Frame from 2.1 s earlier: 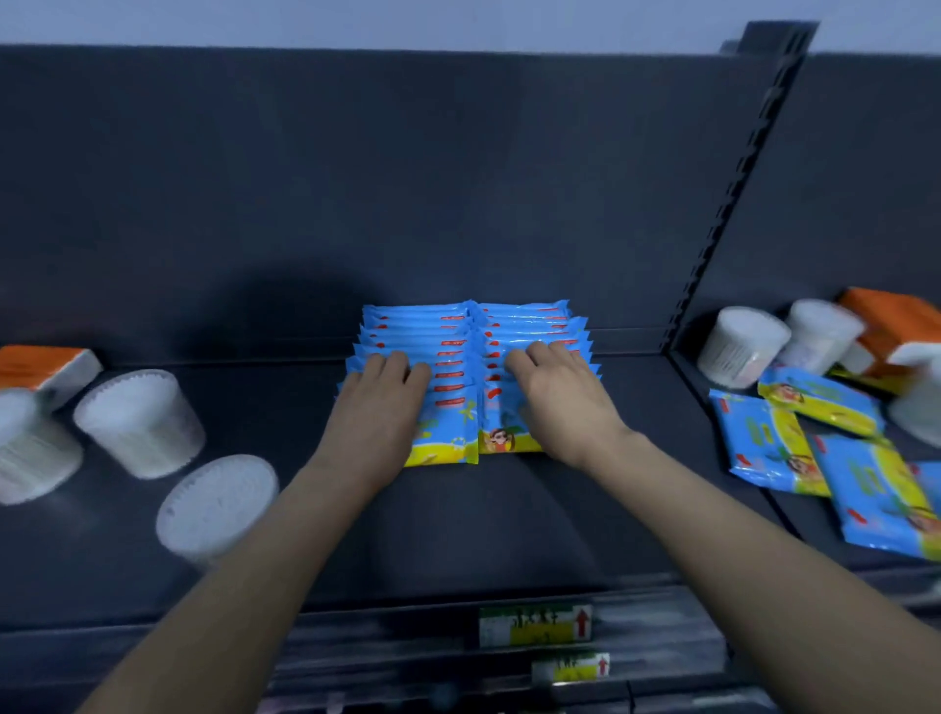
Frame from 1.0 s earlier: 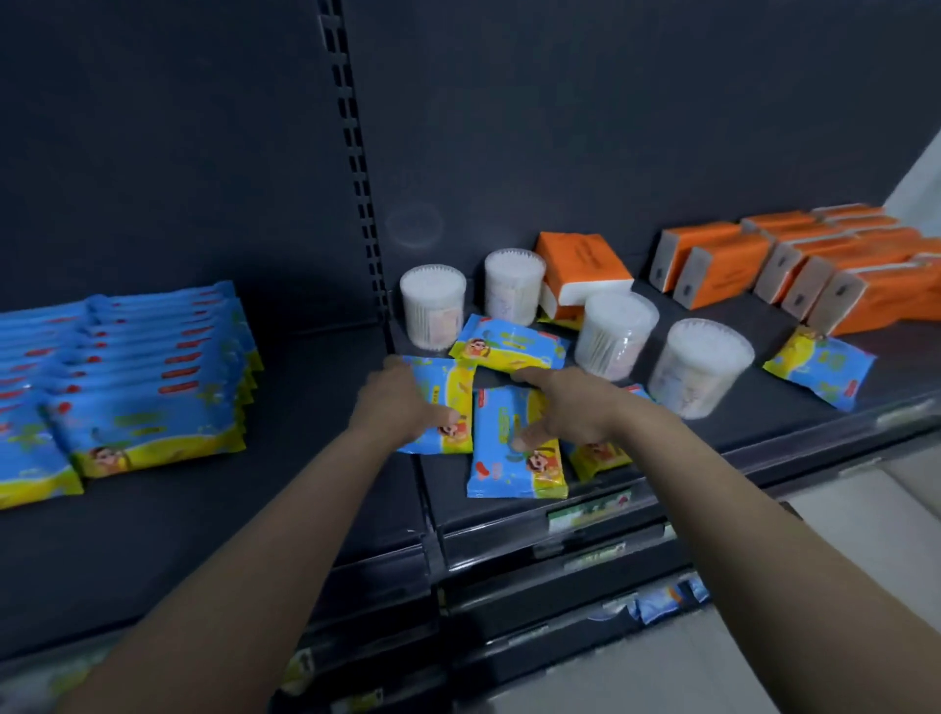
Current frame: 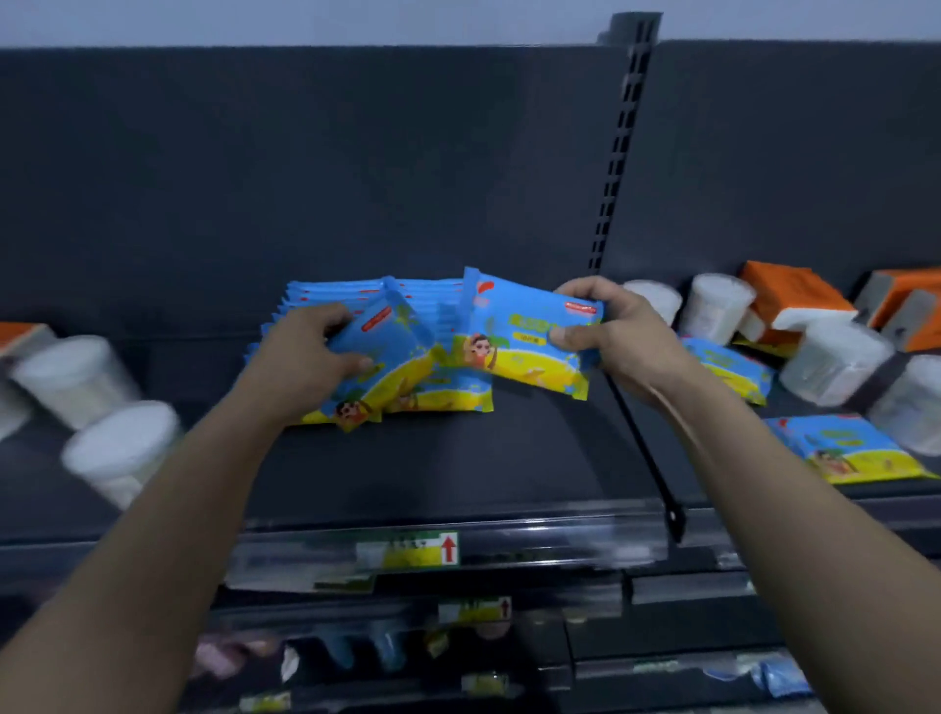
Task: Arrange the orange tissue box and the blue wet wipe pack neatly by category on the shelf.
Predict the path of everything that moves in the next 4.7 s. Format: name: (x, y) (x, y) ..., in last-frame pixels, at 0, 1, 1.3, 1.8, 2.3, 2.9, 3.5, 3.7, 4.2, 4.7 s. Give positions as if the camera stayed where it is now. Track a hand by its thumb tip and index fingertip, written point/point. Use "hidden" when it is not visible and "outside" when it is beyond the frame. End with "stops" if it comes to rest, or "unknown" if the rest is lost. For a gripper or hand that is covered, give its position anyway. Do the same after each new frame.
blue wet wipe pack: (379, 353) (327, 394) (332, 394) (326, 403) (326, 403) (326, 403) (326, 403) (326, 403) hidden hidden
blue wet wipe pack: (529, 336) (436, 391) (440, 392) (416, 400) (416, 400) (416, 400) (416, 400) (416, 400) hidden hidden
blue wet wipe pack: (729, 369) (729, 369) (729, 369) (729, 369) (731, 374) (738, 376) (472, 310) (343, 376) (316, 406) (320, 404)
blue wet wipe pack: (844, 448) (844, 448) (844, 448) (844, 448) (839, 454) (852, 437) (580, 372) (469, 398) (411, 399) (409, 396)
left hand: (374, 363)/(371, 342) (306, 418)/(308, 354) (316, 412)/(306, 352) (581, 376)/(589, 357) (696, 362)/(720, 349) (727, 379)/(737, 352) (459, 315)/(464, 285) (332, 383)/(339, 351) (314, 410)/(319, 372) (308, 434)/(313, 381)
right hand: (547, 346)/(553, 309) (444, 392)/(462, 343) (454, 397)/(463, 332) (669, 397)/(666, 371) (867, 443)/(800, 397) (862, 425)/(815, 384) (595, 372)/(584, 354) (485, 390)/(466, 359) (439, 381)/(432, 356) (428, 388)/(433, 350)

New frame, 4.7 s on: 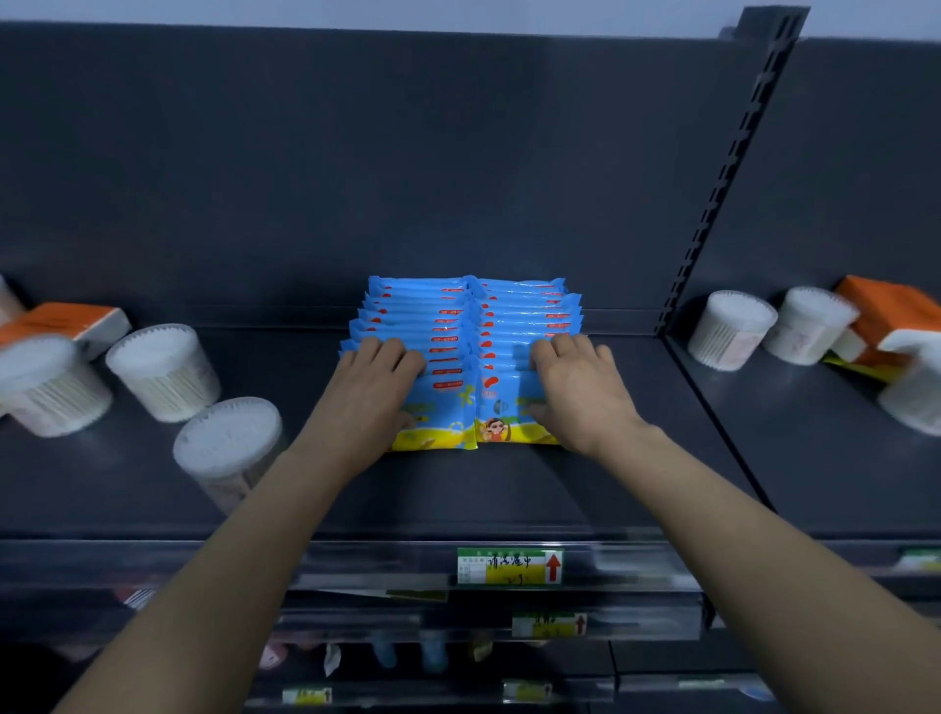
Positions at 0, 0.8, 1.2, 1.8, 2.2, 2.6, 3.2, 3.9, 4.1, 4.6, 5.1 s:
blue wet wipe pack: (428, 411) (464, 421) (464, 421) (464, 421) (464, 421) (464, 421) (464, 421) (464, 421) (464, 421) (464, 421) hidden
blue wet wipe pack: (525, 408) (592, 405) (592, 405) (592, 405) (592, 405) (592, 405) (592, 405) (592, 405) (592, 405) (592, 405) hidden
blue wet wipe pack: hidden hidden hidden outside outside (937, 385) outside outside outside (639, 448) (441, 444)
blue wet wipe pack: outside outside outside outside outside outside outside outside outside (810, 378) (583, 413)
orange tissue pack: (894, 315) (894, 315) (894, 315) (894, 315) (894, 315) (894, 315) outside hidden hidden hidden hidden
left hand: (401, 438)/(410, 384) outside outside outside outside (932, 387)/(934, 361) outside outside (939, 208)/outside (632, 439)/(621, 415) (439, 466)/(430, 433)
right hand: (527, 397)/(532, 357) outside outside outside outside outside outside outside outside (784, 358)/(771, 329) (583, 389)/(555, 373)

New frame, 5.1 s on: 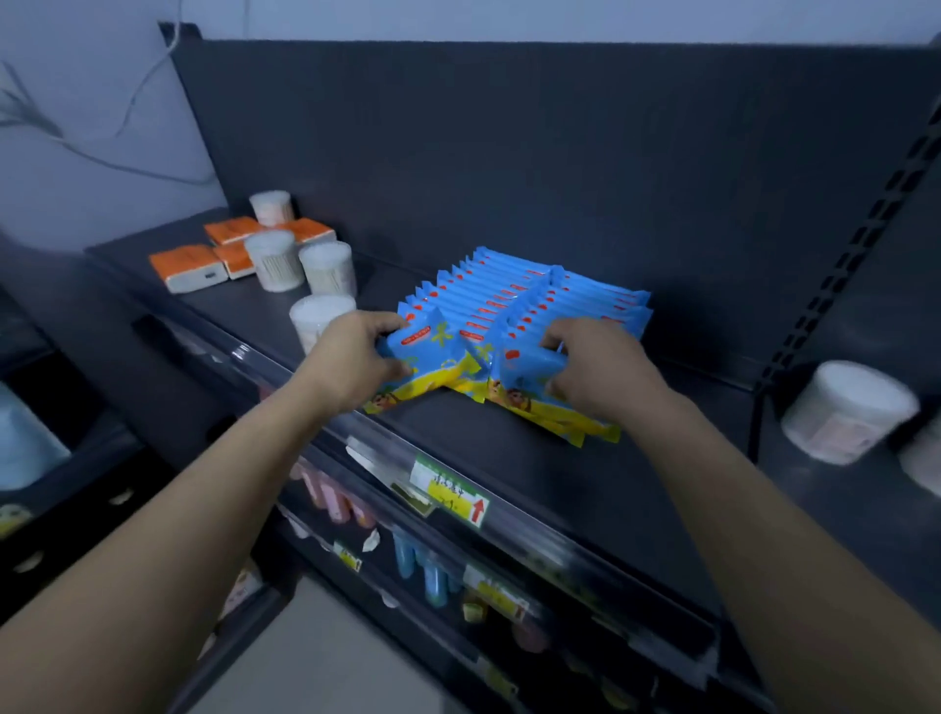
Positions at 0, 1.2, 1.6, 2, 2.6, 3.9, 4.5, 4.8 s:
blue wet wipe pack: (540, 386) (493, 377) (500, 366) hidden hidden hidden hidden hidden
orange tissue pack: (188, 266) (188, 266) (188, 266) (188, 266) (191, 266) (153, 170) (620, 413) outside
orange tissue pack: (235, 258) (235, 258) (235, 258) (235, 258) (239, 245) (222, 153) (814, 572) hidden
left hand: (409, 373)/(414, 348) (432, 336)/(450, 309) (313, 261)/(324, 247) (180, 227)/(183, 217) (185, 264)/(162, 247) (136, 147)/(145, 145) (620, 379)/(606, 341) unknown
right hand: (560, 371)/(544, 350) (505, 309)/(514, 293) (378, 258)/(392, 237) (230, 209)/(248, 200) (242, 251)/(234, 227) (227, 154)/(261, 145) (804, 546)/(908, 529) unknown

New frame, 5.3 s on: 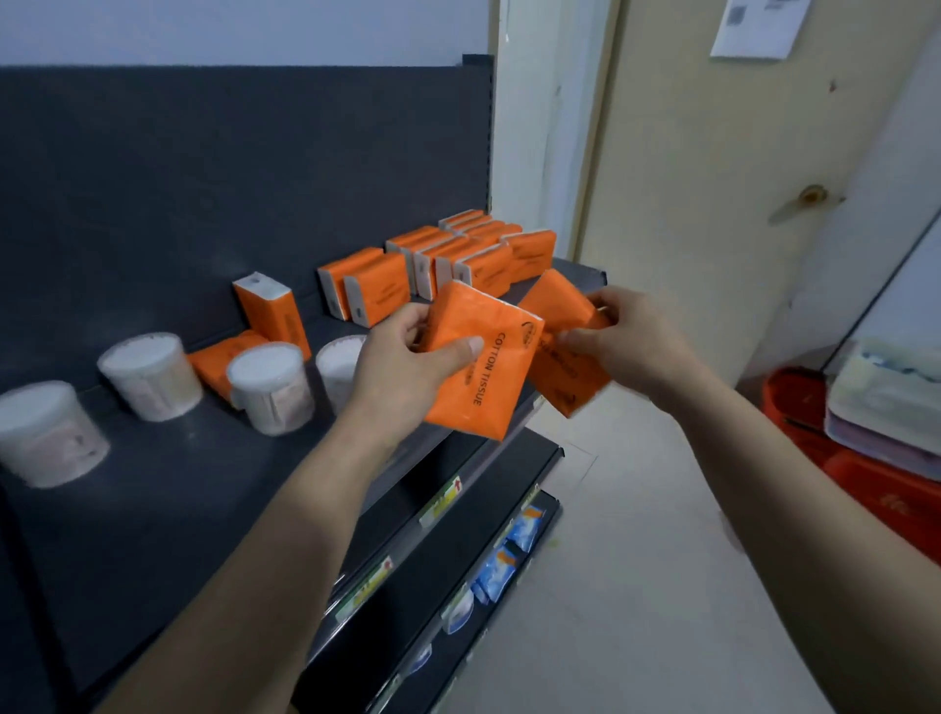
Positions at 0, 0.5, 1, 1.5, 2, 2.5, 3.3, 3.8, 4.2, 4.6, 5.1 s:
orange tissue pack: (482, 361) (437, 262) (361, 275) (389, 309) (406, 301) (417, 293) (412, 286) stops
orange tissue pack: (566, 342) (509, 255) (408, 275) (398, 290) (395, 272) (388, 276) stops
orange tissue pack: (272, 315) (272, 315) (272, 315) (272, 315) (272, 315) (272, 315) (275, 315) (297, 275) (320, 221) (431, 194) (505, 236)
orange tissue pack: (228, 362) (228, 362) (228, 362) (228, 362) (228, 362) (228, 362) (246, 362) (258, 364) (234, 297) (310, 233) (438, 304)
left hand: (483, 336)/(456, 307) (437, 240)/(415, 230) (361, 261)/(342, 242) (400, 298)/(389, 275) (417, 286)/(397, 263) (413, 294)/(382, 275) (234, 343)/(216, 367) (261, 365)/(223, 378) (245, 291)/(209, 293) (331, 221)/(296, 229) (452, 301)/(428, 287)
right hand: (554, 333)/(565, 309) (504, 247)/(510, 229) (408, 270)/(395, 251) (406, 279)/(383, 263) (422, 255)/(392, 258) (406, 248)/(385, 249) (246, 313)/(239, 271) (302, 256)/(300, 240) (318, 190)/(328, 191) (429, 168)/(425, 163) (498, 217)/(485, 205)

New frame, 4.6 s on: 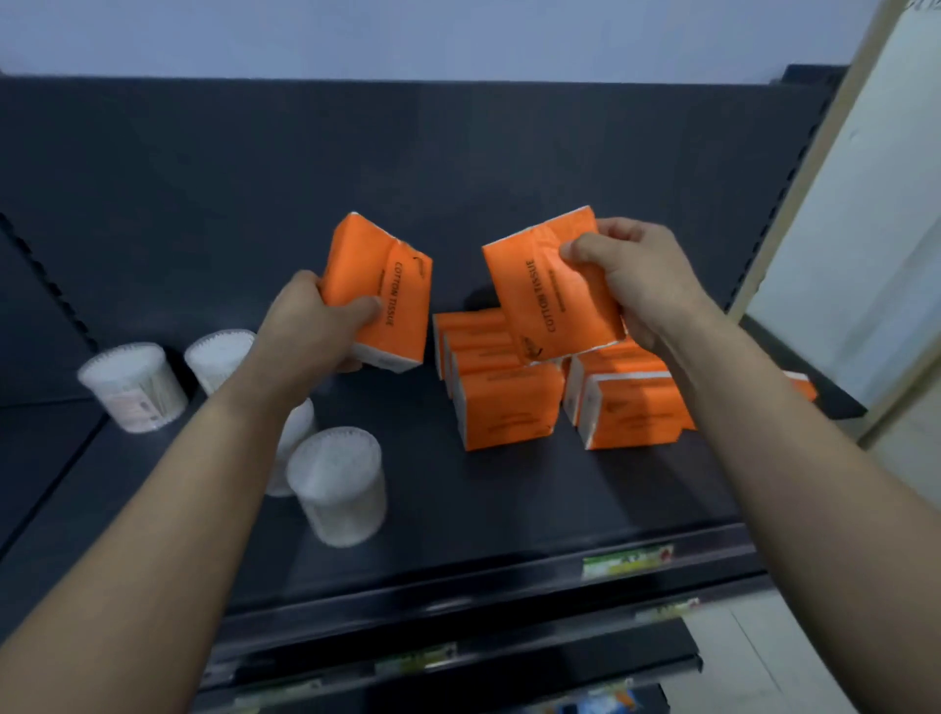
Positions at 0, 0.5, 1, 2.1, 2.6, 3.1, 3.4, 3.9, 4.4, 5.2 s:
orange tissue pack: (554, 286) (693, 391) (662, 429) (648, 424) (655, 431) (656, 428) (662, 427) (658, 426) (675, 421) (678, 421)
orange tissue pack: (378, 291) (517, 434) (519, 430) (519, 418) (534, 408) (515, 418) stops
orange tissue pack: (795, 387) (795, 387) (795, 387) (795, 387) (795, 387) (739, 396) (738, 390) (758, 391) stops
left hand: (379, 291)/(348, 287) (512, 448)/(497, 409) (511, 444)/(475, 363) (506, 428)/(478, 364) (593, 436)/(554, 345) (652, 435)/(642, 357) (663, 448)/(648, 357) (645, 444)/(648, 353) (720, 438)/(689, 338) (699, 438)/(664, 342)
right hand: (557, 251)/(559, 240) (657, 355)/(649, 324) (635, 429)/(603, 388) (608, 416)/(575, 380) (631, 396)/(613, 360) (772, 393)/(736, 360) (746, 404)/(748, 350) (749, 386)/(723, 336) (719, 298)/(710, 309) (706, 281)/(692, 283)

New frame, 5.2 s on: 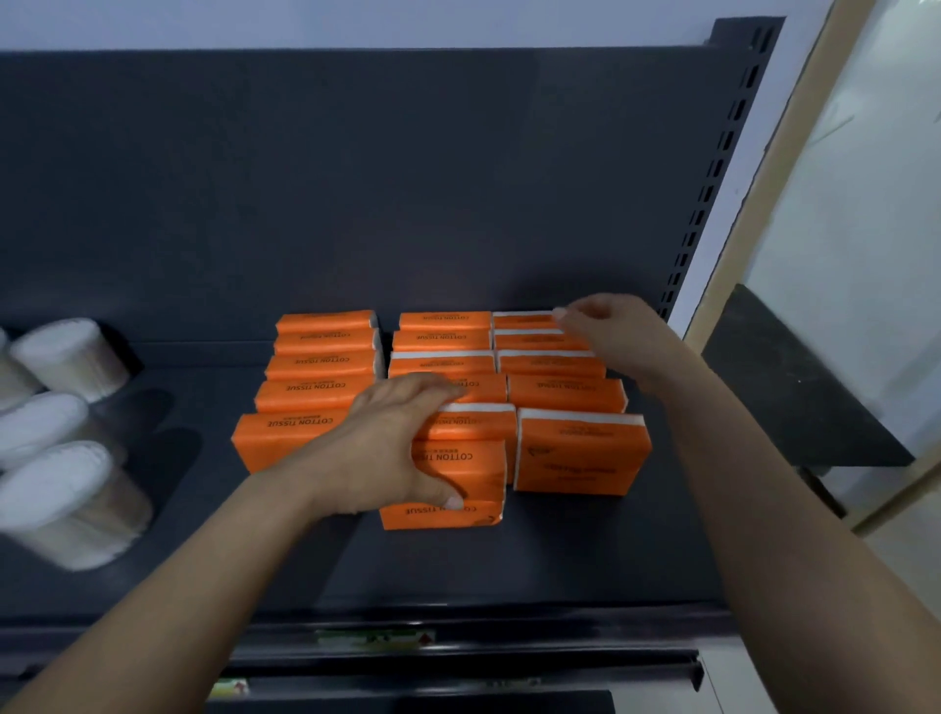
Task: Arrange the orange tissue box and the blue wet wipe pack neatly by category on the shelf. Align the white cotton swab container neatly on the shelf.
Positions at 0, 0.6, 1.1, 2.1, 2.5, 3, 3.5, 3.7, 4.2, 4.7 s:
orange tissue pack: (290, 442) (290, 442) (305, 449) (328, 451) (317, 451) (329, 452) stops
white cotton swab container: (51, 428) (51, 428) (51, 428) (51, 428) (51, 428) (51, 428) (51, 428) (51, 428) (51, 428) (62, 445)
left hand: (471, 507)/(476, 377) (466, 486)/(472, 412) (383, 460)/(366, 389) (306, 330)/(309, 320) (282, 335)/(266, 322) (298, 389)/(266, 345) (303, 446)/(319, 411) (116, 483)/(146, 442) outside (15, 486)/(58, 375)
right hand: (552, 304)/(561, 303) (573, 418)/(539, 400) (456, 466)/(450, 401) (407, 475)/(405, 397) (407, 481)/(404, 392) (413, 487)/(417, 414) (363, 445)/(375, 399) (226, 448)/(242, 386) outside outside/(83, 450)

